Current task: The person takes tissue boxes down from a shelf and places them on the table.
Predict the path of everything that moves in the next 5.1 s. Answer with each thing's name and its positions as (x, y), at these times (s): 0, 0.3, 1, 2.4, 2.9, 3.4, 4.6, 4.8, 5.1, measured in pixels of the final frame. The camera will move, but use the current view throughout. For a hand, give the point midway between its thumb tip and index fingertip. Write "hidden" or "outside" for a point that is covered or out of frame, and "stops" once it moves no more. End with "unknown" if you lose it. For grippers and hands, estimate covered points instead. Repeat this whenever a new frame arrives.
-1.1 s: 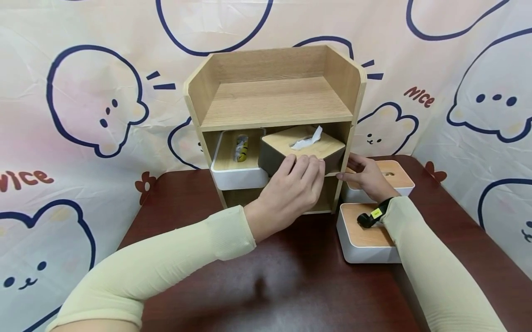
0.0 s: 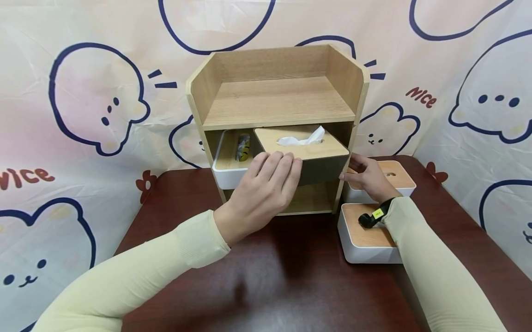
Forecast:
dark green tissue box with wooden lid: (300, 152) (299, 154) (297, 158) (307, 182) (304, 187) (301, 193) (298, 208) stops
left hand: (287, 166) (282, 167) (272, 173) (277, 204) (276, 212) (275, 220) (273, 232) stops

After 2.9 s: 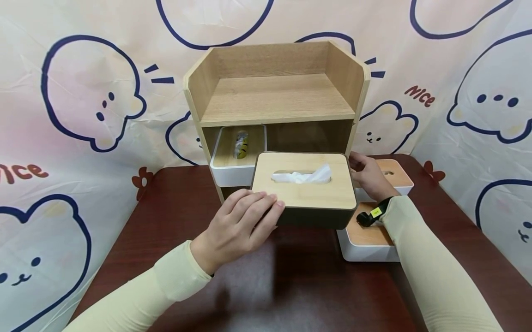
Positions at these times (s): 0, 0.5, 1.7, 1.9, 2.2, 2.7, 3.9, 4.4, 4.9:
dark green tissue box with wooden lid: (303, 185) (299, 191) (296, 207) (295, 208) (295, 210) (294, 215) (292, 222) (293, 223) (295, 228)
left hand: (275, 210) (273, 218) (271, 230) (271, 231) (272, 234) (271, 235) (269, 236) (271, 239) (274, 243)

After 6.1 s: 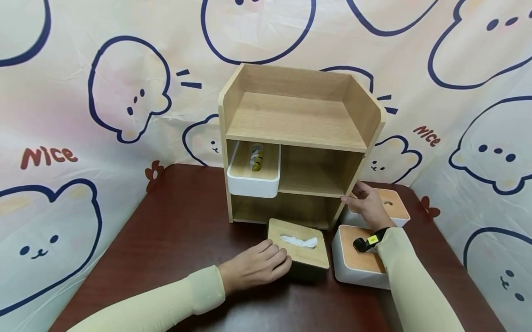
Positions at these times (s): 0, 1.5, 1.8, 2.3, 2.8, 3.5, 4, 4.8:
left hand: (279, 260) (279, 263) (269, 256) (275, 258) (274, 260) stops

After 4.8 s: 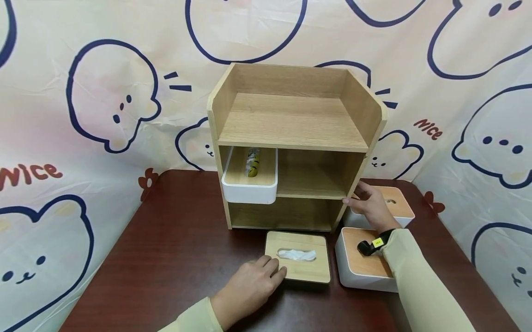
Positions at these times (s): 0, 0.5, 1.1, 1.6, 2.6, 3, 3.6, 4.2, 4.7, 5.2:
left hand: (274, 272) (274, 275) (273, 276) (269, 271) (270, 262) (271, 249) (276, 227) (276, 209) (271, 196) (269, 192)

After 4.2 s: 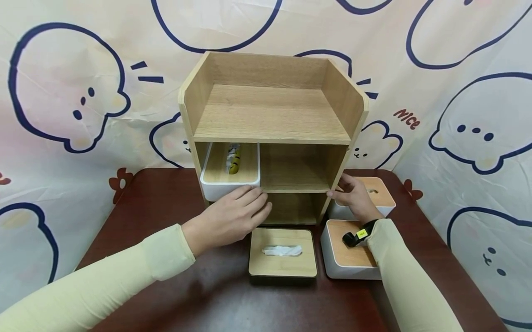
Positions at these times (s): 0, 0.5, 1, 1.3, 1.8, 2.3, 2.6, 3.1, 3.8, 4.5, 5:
left hand: (259, 207) (254, 194) (252, 189) (255, 184) (258, 180) (257, 179) (257, 179) (258, 182) (260, 182) (251, 177) (255, 177)

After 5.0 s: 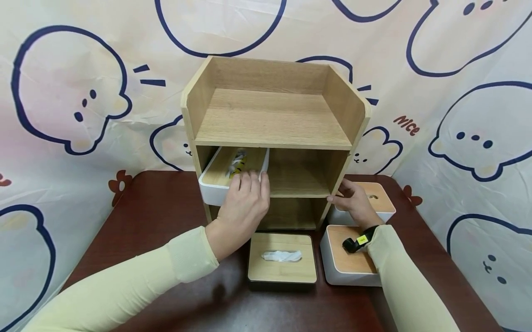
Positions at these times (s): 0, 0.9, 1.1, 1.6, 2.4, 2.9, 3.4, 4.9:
white tissue box with wooden lid and yellow tissue pack: (235, 172) (248, 173) (249, 175) (250, 176) (250, 176) (251, 179) (248, 181) (242, 192)
left hand: (256, 182) (257, 195) (254, 198) (247, 205) (230, 201) (221, 201) (209, 198) (202, 213)

